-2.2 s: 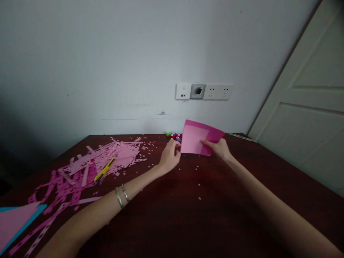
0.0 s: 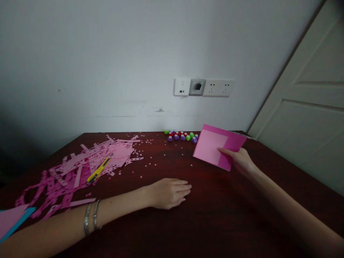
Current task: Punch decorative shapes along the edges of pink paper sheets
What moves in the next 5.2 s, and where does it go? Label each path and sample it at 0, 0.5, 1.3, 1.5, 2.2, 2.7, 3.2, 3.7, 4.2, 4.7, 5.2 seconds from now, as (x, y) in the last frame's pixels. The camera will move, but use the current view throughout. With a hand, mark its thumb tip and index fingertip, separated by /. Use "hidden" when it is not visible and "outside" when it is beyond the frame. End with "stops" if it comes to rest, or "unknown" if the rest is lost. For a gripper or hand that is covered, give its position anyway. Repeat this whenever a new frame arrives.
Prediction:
light pink paper sheet: (210, 147) (194, 150) (187, 152) (188, 153) (190, 152) (190, 153) (190, 153) (185, 168) stops
dark pink paper sheets: (218, 147) (202, 149) (193, 151) (192, 151) (192, 150) (193, 151) (192, 151) (188, 167) stops
left hand: (183, 197)/(191, 192) (170, 148)/(170, 135) (182, 153)/(183, 147) (183, 152)/(183, 147) (182, 154)/(183, 146) (182, 154)/(183, 149) (182, 155)/(183, 151) (176, 169)/(176, 155) (177, 170)/(172, 163) (176, 169)/(171, 164) (174, 155)/(171, 159)
right hand: (219, 149)/(221, 145) (203, 152)/(204, 150) (195, 156)/(197, 151) (195, 155)/(197, 150) (199, 154)/(199, 150) (200, 154)/(200, 150) (199, 154)/(199, 150) (194, 166)/(192, 156) (194, 168)/(193, 157) (194, 168)/(192, 161) (191, 157)/(193, 160)

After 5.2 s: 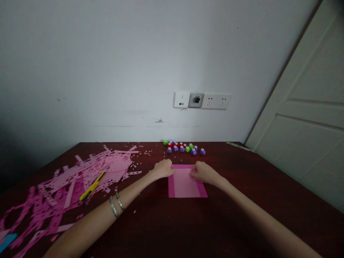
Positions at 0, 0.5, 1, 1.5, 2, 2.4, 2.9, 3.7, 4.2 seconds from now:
left hand: (173, 169)/(170, 173) (161, 153)/(159, 156) (161, 154)/(160, 156) (161, 154)/(160, 157) (161, 154)/(160, 157) (162, 154)/(160, 156) (167, 152)/(168, 150) (169, 152)/(169, 152) (170, 151)/(171, 151)
right hand: (192, 171)/(193, 174) (205, 160)/(208, 165) (206, 161)/(209, 165) (206, 161)/(209, 166) (206, 161)/(209, 165) (205, 160)/(208, 164) (177, 152)/(175, 151) (171, 152)/(170, 152) (172, 152)/(171, 151)

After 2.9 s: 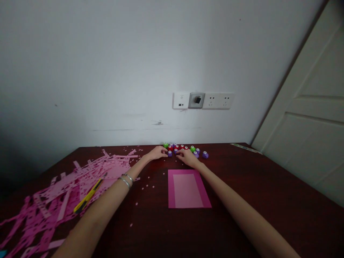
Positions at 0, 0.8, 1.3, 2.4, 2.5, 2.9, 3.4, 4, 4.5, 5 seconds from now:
purple craft punch: (170, 153) (170, 153) (171, 153) (174, 170) stops
left hand: (168, 156)/(168, 153) (169, 156)/(170, 156) (170, 155)/(171, 155) (173, 173)/(172, 169) (173, 173)/(173, 169) (172, 173)/(172, 166) (170, 178)/(170, 178) stops
right hand: (177, 156)/(176, 155) (172, 155)/(171, 156) (172, 155)/(171, 154) (177, 172)/(174, 168) (177, 172)/(175, 168) (180, 171)/(179, 165) (186, 180)/(184, 176) (185, 179)/(186, 178) (181, 178)/(182, 178) (184, 173)/(184, 177)

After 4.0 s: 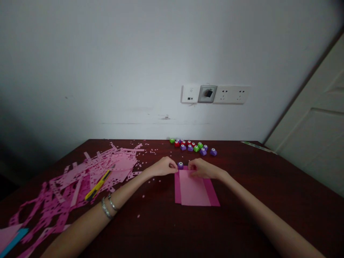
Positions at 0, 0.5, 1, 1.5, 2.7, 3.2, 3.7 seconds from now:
right hand: (192, 175)/(193, 175) (188, 174)/(189, 174) (191, 170)/(191, 173) stops

